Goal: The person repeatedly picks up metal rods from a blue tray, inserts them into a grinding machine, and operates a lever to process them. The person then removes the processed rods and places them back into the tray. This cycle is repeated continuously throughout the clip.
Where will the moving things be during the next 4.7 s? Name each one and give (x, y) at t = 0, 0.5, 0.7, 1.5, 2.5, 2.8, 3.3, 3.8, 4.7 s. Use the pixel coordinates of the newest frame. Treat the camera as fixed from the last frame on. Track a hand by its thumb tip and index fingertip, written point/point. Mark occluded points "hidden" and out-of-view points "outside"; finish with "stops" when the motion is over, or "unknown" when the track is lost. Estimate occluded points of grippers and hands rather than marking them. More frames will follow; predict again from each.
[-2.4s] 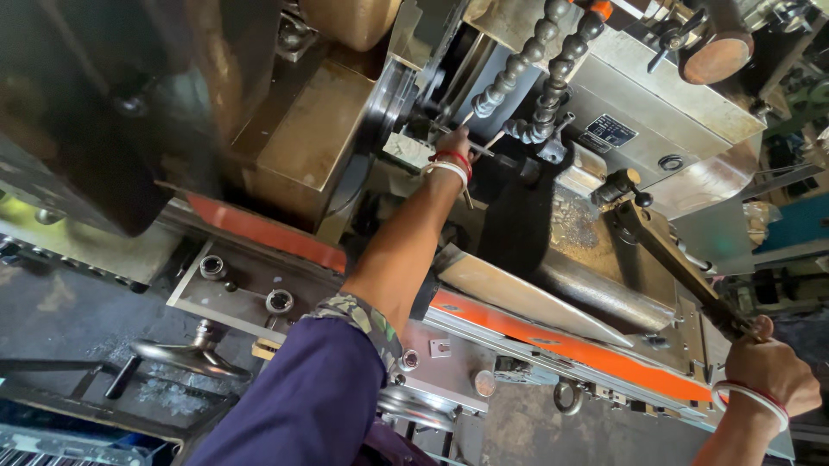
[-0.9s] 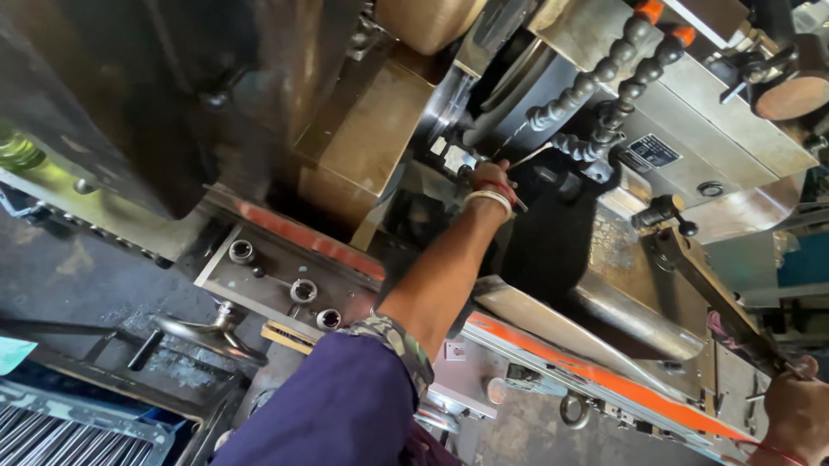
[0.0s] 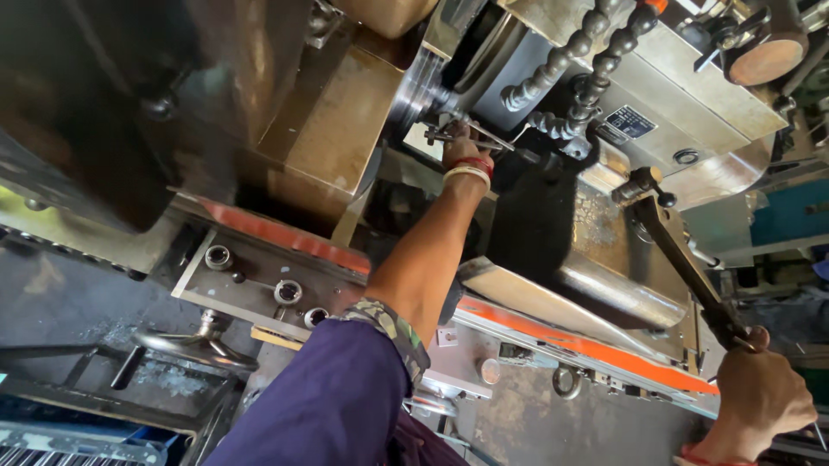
long dark metal machine lever: (684, 265) (685, 264) (684, 266) (699, 279) hidden hidden hidden hidden hidden
shiny steel rod: (479, 144) (484, 147) (483, 142) (461, 125) outside outside outside hidden hidden
small metal rod clamp (drive dog): (437, 135) (435, 138) (434, 135) (429, 126) outside outside outside hidden hidden
small hex key: hidden hidden hidden (632, 426) outside outside hidden hidden hidden
left hand: (459, 115)/(457, 108) (454, 107)/(465, 107) (453, 102)/(464, 105) (478, 120)/(483, 127) outside outside outside outside outside
right hand: (763, 340)/(754, 377) (757, 330)/(749, 367) (757, 339)/(746, 366) (662, 390)/(648, 364) outside/(18, 426) outside outside (14, 465)/outside outside

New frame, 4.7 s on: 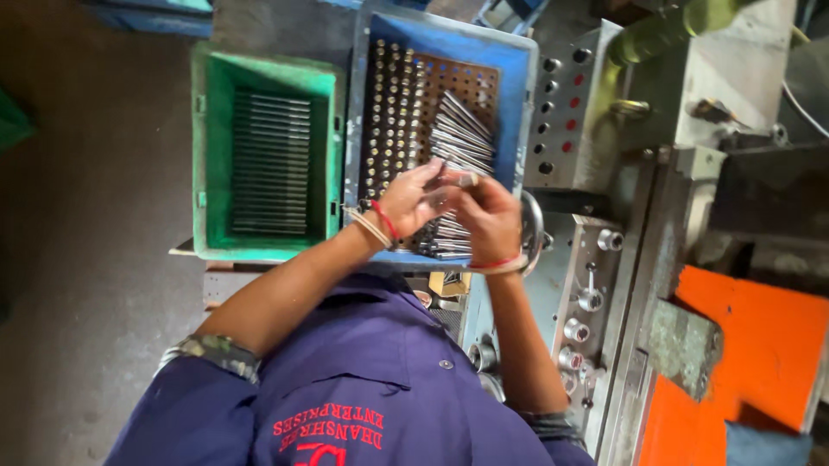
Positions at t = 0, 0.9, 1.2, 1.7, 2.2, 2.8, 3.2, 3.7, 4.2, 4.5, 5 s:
shiny steel rod: (453, 180) (475, 214) (474, 220) (478, 217) (413, 256) (421, 225) (515, 250) (514, 264) (474, 232) (606, 272) (796, 449)
small metal rod clamp (drive dog): hidden (480, 188) (484, 191) (481, 217) (478, 247) (499, 267) (513, 281) (506, 241) (499, 206) hidden hidden
small hex key: hidden hidden hidden (506, 266) (491, 269) (509, 292) (522, 309) hidden hidden hidden hidden
left hand: (438, 158)/(447, 168) (479, 180)/(483, 190) (478, 186)/(486, 197) (510, 225)/(493, 227) (502, 242)/(482, 252) (542, 170)/(512, 186) (538, 268)/(512, 275) (540, 284)/(512, 281) (520, 192)/(514, 201) (691, 262)/(683, 266) outside
right hand: (454, 189)/(449, 176) (480, 237)/(489, 240) (480, 239)/(490, 242) (504, 275)/(500, 271) (485, 283)/(496, 280) (486, 294)/(493, 313) (513, 320)/(520, 313) (476, 304)/(478, 338) (529, 361)/(537, 377) outside outside

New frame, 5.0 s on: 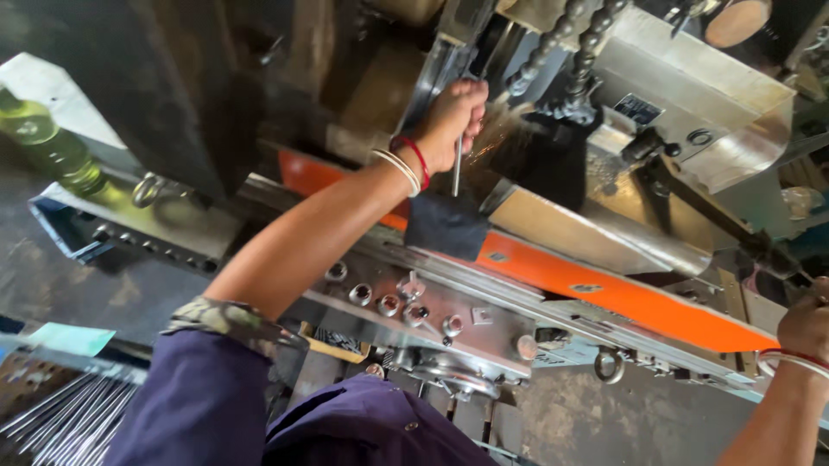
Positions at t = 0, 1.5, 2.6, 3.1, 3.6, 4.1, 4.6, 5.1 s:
shiny steel rod: hidden (527, 125) (521, 123) (514, 120) (492, 122) (481, 117) (499, 122) (495, 123)
shiny steel rod: (457, 164) (516, 163) (505, 162) (503, 160) (516, 156) (509, 133) (503, 109) (508, 112)
small metal rod clamp (drive dog): hidden (479, 108) (480, 108) (477, 109) (475, 111) (468, 114) (463, 120) (461, 116)
left hand: (487, 89)/(482, 94) (509, 94)/(513, 105) (506, 98)/(501, 115) (490, 91)/(503, 107) (485, 102)/(495, 106) (485, 98)/(489, 104) (483, 97)/(483, 94) (480, 97)/(480, 94)
right hand: (821, 282)/(811, 293) (802, 274)/(797, 310) (803, 266)/(799, 306) (807, 271)/(803, 308) (791, 276)/(787, 315) (815, 263)/(805, 288) (809, 266)/(803, 297) (788, 278)/(797, 293)

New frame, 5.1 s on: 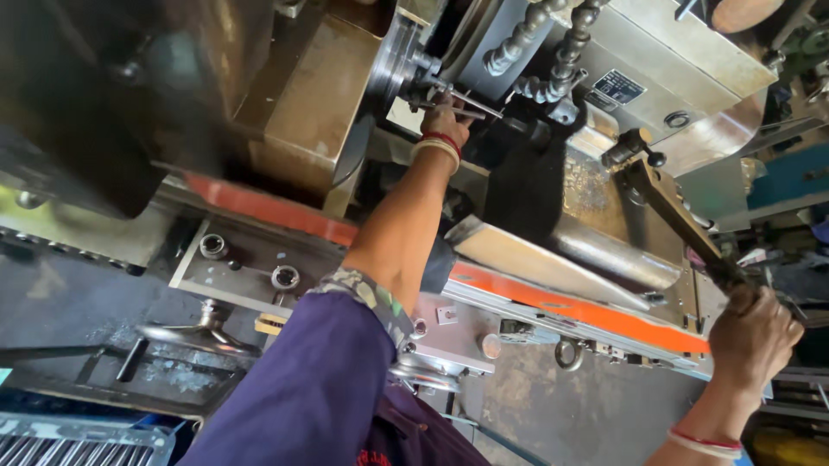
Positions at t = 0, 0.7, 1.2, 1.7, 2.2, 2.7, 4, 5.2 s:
shiny steel rod: (461, 113) (465, 111) (466, 112) (489, 139) (286, 241) outside outside hidden
small metal rod clamp (drive dog): (422, 104) (423, 105) (419, 105) (319, 133) (120, 188) (21, 383) outside hidden
small hex key: hidden hidden hidden (660, 380) (348, 382) (24, 383) hidden hidden
left hand: (444, 82)/(444, 76) (456, 78)/(458, 71) (445, 79)/(451, 70) (480, 107)/(484, 98) (149, 204)/(133, 188) outside/(1, 386) outside outside
right hand: (750, 294)/(755, 306) (768, 285)/(773, 298) (760, 280)/(750, 317) (651, 326)/(655, 317) (254, 280)/(252, 246) (42, 374)/(62, 395) outside outside

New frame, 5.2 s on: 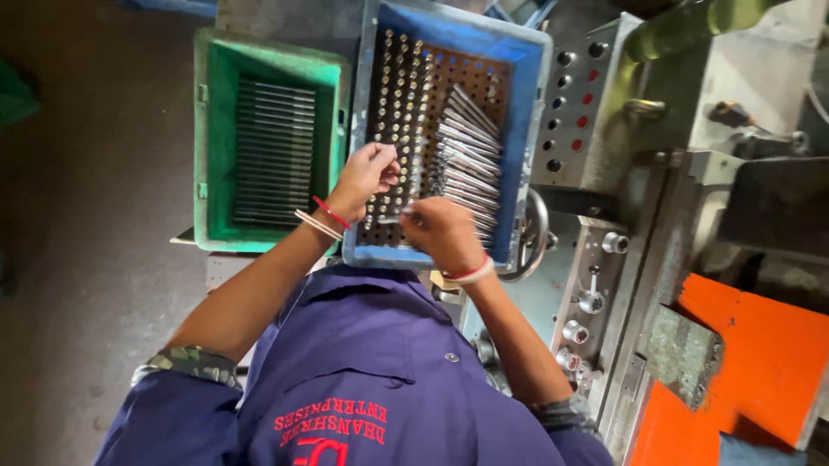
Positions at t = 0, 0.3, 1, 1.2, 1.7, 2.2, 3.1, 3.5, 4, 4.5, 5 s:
shiny steel rod: (399, 217) (476, 194) (531, 265) (529, 235) (518, 234) (520, 235) (457, 192) (827, 407) (733, 440) (710, 440) hidden
small metal rod clamp (drive dog): hidden hidden (528, 224) (537, 240) (531, 259) (543, 257) (765, 355) outside hidden hidden hidden
small hex key: hidden hidden hidden hidden (556, 297) (529, 276) hidden hidden hidden hidden hidden
left hand: (393, 147)/(396, 157) (458, 151)/(469, 165) (518, 213)/(526, 225) (539, 216)/(539, 219) (552, 244)/(527, 253) (552, 245)/(531, 257) (504, 149)/(503, 154) outside outside (740, 463)/(733, 454) (731, 463)/(728, 457)
right hand: (411, 224)/(415, 220) (460, 210)/(464, 201) (550, 306)/(559, 310) (542, 318)/(555, 313) (558, 315)/(564, 307) (524, 286)/(517, 308) (457, 454)/(454, 456) outside outside outside outside

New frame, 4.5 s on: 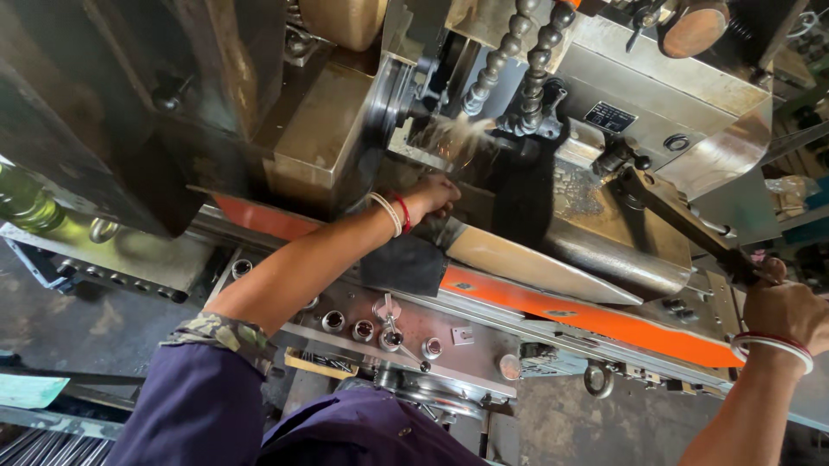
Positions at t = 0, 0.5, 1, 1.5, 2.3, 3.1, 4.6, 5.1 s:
long dark metal machine lever: (689, 225) (685, 223) (688, 222) (684, 222) (690, 226) (686, 232) (693, 228) (605, 205)
shiny steel rod: hidden hidden hidden (478, 134) (488, 138) (478, 135) (465, 146) (415, 141)
shiny steel rod: (444, 211) hidden hidden hidden (478, 183) (476, 181) (473, 133) hidden
small metal rod clamp (drive dog): hidden hidden hidden (434, 121) (445, 123) (441, 126) (426, 140) (414, 122)
left hand: (462, 192)/(458, 193) (463, 199)/(460, 198) (463, 206)/(458, 207) (482, 130)/(477, 137) (471, 111)/(472, 127) (454, 111)/(456, 117) (444, 121)/(447, 120) (445, 136)/(440, 139)
right hand: (778, 270)/(777, 311) (777, 270)/(771, 305) (779, 270)/(771, 303) (775, 267)/(775, 306) (785, 284)/(785, 320) (773, 288)/(774, 323) (762, 295)/(815, 285) (347, 334)/(354, 311)

